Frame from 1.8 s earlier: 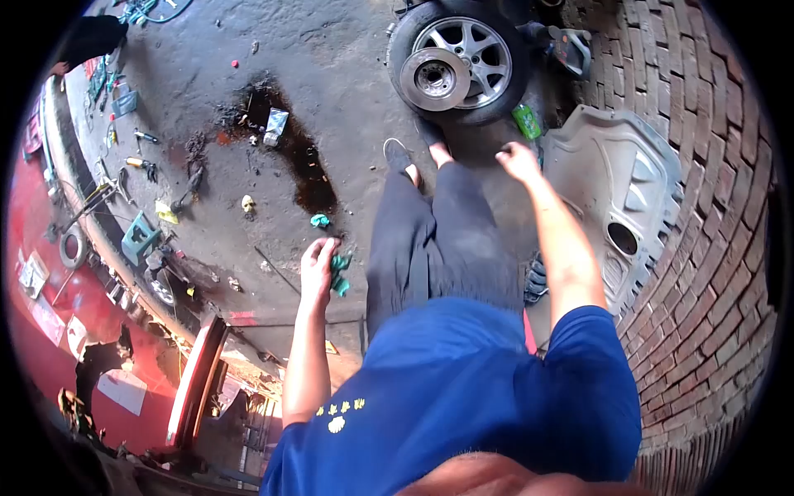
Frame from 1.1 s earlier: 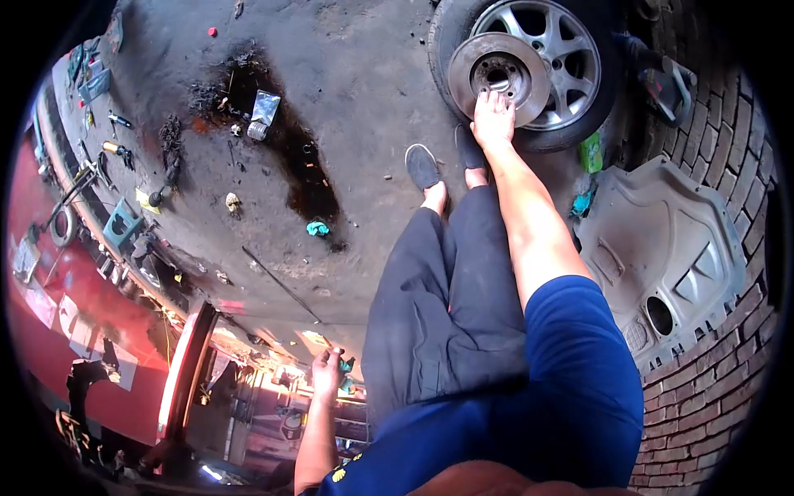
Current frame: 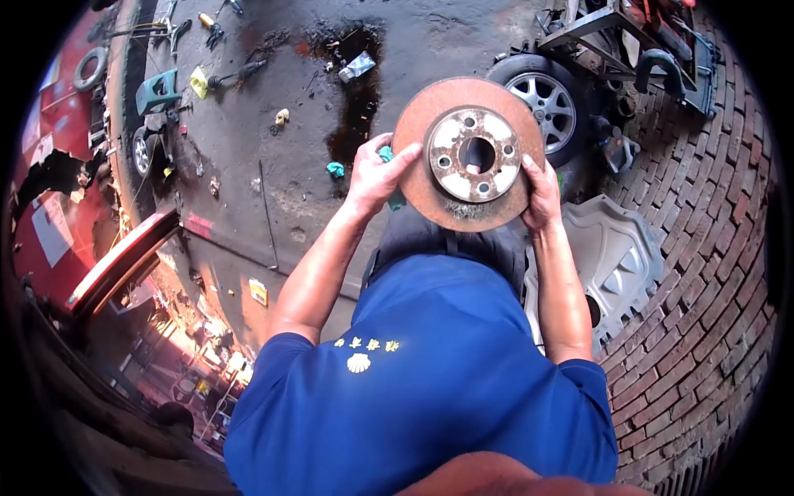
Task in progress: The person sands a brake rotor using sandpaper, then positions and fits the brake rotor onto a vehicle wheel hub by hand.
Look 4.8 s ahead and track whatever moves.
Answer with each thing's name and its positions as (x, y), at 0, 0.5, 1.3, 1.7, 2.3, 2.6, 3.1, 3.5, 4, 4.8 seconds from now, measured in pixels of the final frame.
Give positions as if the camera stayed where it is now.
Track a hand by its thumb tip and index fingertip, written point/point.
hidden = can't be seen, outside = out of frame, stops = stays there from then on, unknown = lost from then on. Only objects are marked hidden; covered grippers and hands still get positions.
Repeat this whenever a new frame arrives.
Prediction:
rusty brake rotor: (473, 155) (484, 166) (485, 171) (484, 177) (467, 179) (516, 131) (644, 5) outside outside outside
crumpled green rag: (392, 180) (386, 206) (396, 222) (394, 230) (496, 103) (534, 57) (575, 10) (593, 7) outside outside
left hand: (419, 148)/(412, 142) (357, 133)/(408, 125) (370, 120)/(428, 116) (373, 132)/(417, 120) (343, 159)/(383, 113) (374, 68)/(416, 58) outside outside outside outside
right hand: (526, 156)/(514, 142) (577, 148)/(522, 125) (582, 154)/(530, 129) (572, 158)/(525, 132) (542, 126)/(498, 107) (580, 117)/(553, 99) (664, 15)/(662, 10) (651, 8)/(652, 10) (653, 6)/(657, 13) (651, 121)/(649, 126)

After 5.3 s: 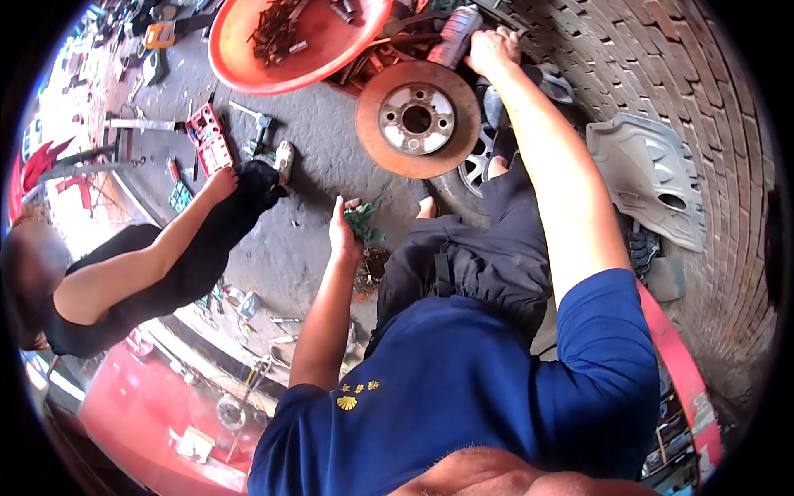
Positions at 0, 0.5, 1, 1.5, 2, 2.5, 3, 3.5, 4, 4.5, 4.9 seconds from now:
crumpled green rag: (362, 222) (360, 242) (424, 224) (412, 230) (384, 203) (385, 205) (384, 204) (382, 199) (385, 209) stops
gray sandpaper sheet: hidden (501, 57) (459, 184) (446, 191) (386, 184) (366, 174) (359, 169) (352, 160) (363, 175) (379, 184) (382, 186)
left hand: (338, 197)/(359, 199) (342, 215)/(351, 218) (428, 188)/(425, 180) (398, 198)/(405, 200) (353, 168)/(382, 162) (351, 166)/(375, 156) (352, 165)/(375, 157) (360, 168)/(379, 158) (357, 165)/(376, 155) (368, 162)/(383, 159) (367, 164)/(387, 158)
right hand: (470, 56)/(483, 43) (527, 52)/(526, 52) (485, 202)/(480, 175) (450, 193)/(441, 177) (398, 193)/(382, 173) (387, 180)/(364, 163) (378, 175)/(359, 155) (369, 170)/(357, 145) (378, 180)/(367, 157) (394, 192)/(383, 171) (399, 191)/(384, 169)

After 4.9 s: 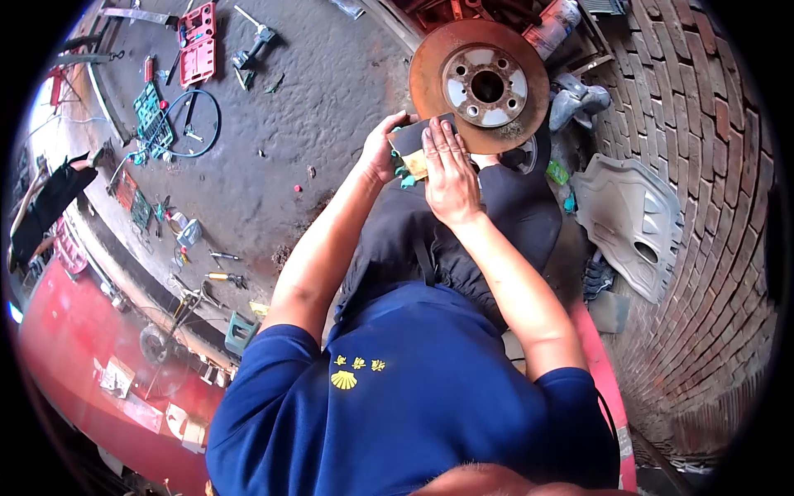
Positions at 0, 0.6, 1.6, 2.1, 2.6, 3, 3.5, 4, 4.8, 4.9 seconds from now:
crumpled green rag: (404, 174) (401, 157) (394, 162) (400, 160) (404, 168) (410, 178) (408, 172) (405, 165) (408, 166) (395, 142)
gray sandpaper sheet: (416, 144) (426, 148) (403, 128) (386, 106) (412, 141) (404, 142) (414, 145) (390, 86) (393, 63) (395, 105)
left hand: (397, 111)/(421, 113) (400, 108)/(415, 116) (386, 103)/(409, 104) (381, 108)/(407, 100) (392, 115)/(417, 110) (391, 111)/(417, 109) (399, 117)/(422, 115) (395, 109)/(420, 108) stops
right hand: (433, 156)/(426, 125) (447, 157)/(429, 131) (429, 143)/(411, 115) (412, 123)/(400, 91) (433, 152)/(425, 124) (422, 150)/(416, 121) (434, 156)/(427, 128) (405, 106)/(409, 72) (400, 92)/(410, 61) (406, 126)/(412, 94)

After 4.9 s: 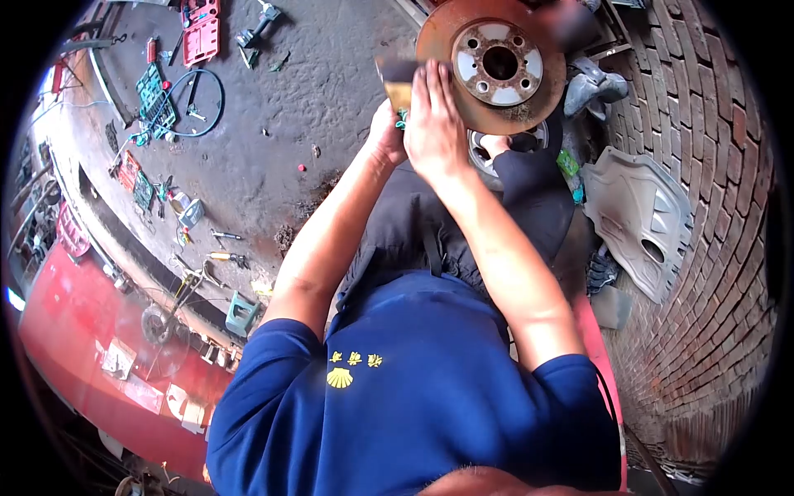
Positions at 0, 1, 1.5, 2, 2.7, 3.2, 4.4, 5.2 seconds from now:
rusty brake rotor: (496, 64) (492, 61) (473, 34) (477, 39) stops
crumpled green rag: (402, 122) (412, 121) (389, 85) (390, 89) (393, 85) (400, 99) (393, 94) (393, 103)
gray sandpaper sheet: (402, 82) (496, 158) (500, 140) (494, 143) (416, 111) (453, 131) (410, 117) (425, 124)
left hand: (404, 90)/(426, 87) (424, 77)/(430, 87) (396, 33)/(403, 44) (405, 38)/(406, 47) (401, 36)/(404, 42) (410, 53)/(412, 57) (396, 50)/(414, 65) (400, 54)/(416, 70)
right hand: (414, 104)/(421, 71) (515, 154)/(501, 131) (520, 135)/(503, 107) (518, 140)/(496, 110) (438, 114)/(420, 80) (482, 126)/(455, 99) (431, 129)/(419, 81) (451, 122)/(437, 91)

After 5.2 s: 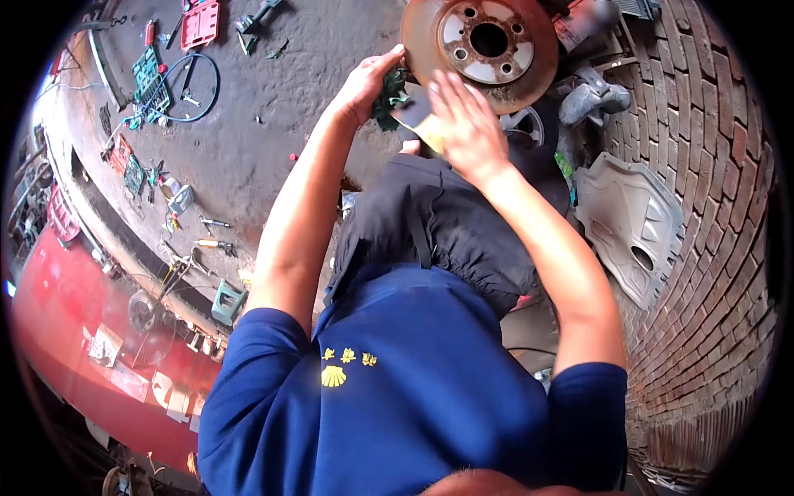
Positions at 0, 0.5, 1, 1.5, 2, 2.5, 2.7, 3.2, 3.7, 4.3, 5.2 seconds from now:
crumpled green rag: (391, 97) (385, 89) (381, 92) (384, 90) (426, 116) (420, 116) (422, 114) (446, 125) (406, 93) (410, 92) (404, 86)
gray sandpaper sheet: (422, 120) (402, 120) (408, 119) (454, 134) (510, 125) (467, 131) (517, 107) (501, 136) (459, 144) (503, 134) (510, 138)
left hand: (402, 48)/(416, 65) (398, 42)/(414, 58) (397, 40)/(410, 58) (397, 41)/(409, 58) (434, 61)/(440, 73) (431, 61)/(436, 74) (434, 61)/(437, 75) (452, 82)/(451, 76) (434, 43)/(430, 52) (425, 38)/(425, 50) (426, 36)/(424, 53)
right hand: (448, 120)/(437, 87) (431, 117)/(412, 85) (440, 116)/(417, 85) (479, 132)/(462, 98) (526, 132)/(529, 95) (482, 136)/(478, 100) (537, 114)/(535, 78) (522, 138)/(516, 106) (481, 147)/(473, 119) (514, 140)/(517, 109) (523, 147)/(520, 115)

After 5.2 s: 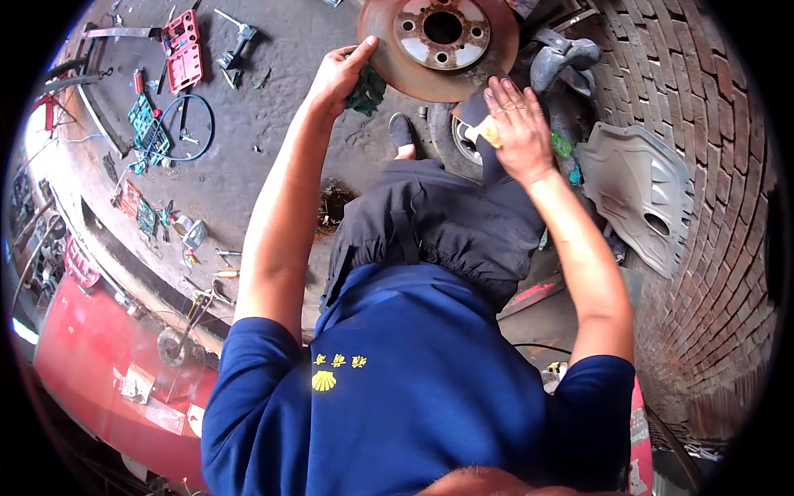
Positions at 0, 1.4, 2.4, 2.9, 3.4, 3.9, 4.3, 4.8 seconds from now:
rusty brake rotor: (442, 29) (435, 30) (433, 27) (434, 29) (420, 38) (428, 35) (429, 29) (430, 27)
crumpled green rag: (366, 91) (399, 106) (396, 105) (401, 107) (359, 107) (386, 103) stops
gray sandpaper sheet: (479, 119) (457, 125) (491, 93) (476, 102) (464, 122) (455, 129) (467, 116) (467, 118)
left hand: (374, 39)/(379, 55) (387, 47)/(391, 48) (383, 47)/(384, 48) (395, 57)/(394, 57) (379, 73)/(378, 73) (361, 40)/(371, 47) (367, 40)/(374, 48) (376, 44)/(378, 48)
right hand: (494, 125)/(484, 93) (474, 119)/(456, 96) (508, 105)/(501, 73) (492, 108)/(478, 77) (492, 117)/(465, 92) (476, 119)/(460, 93) (475, 110)/(462, 92) (487, 111)/(464, 91)

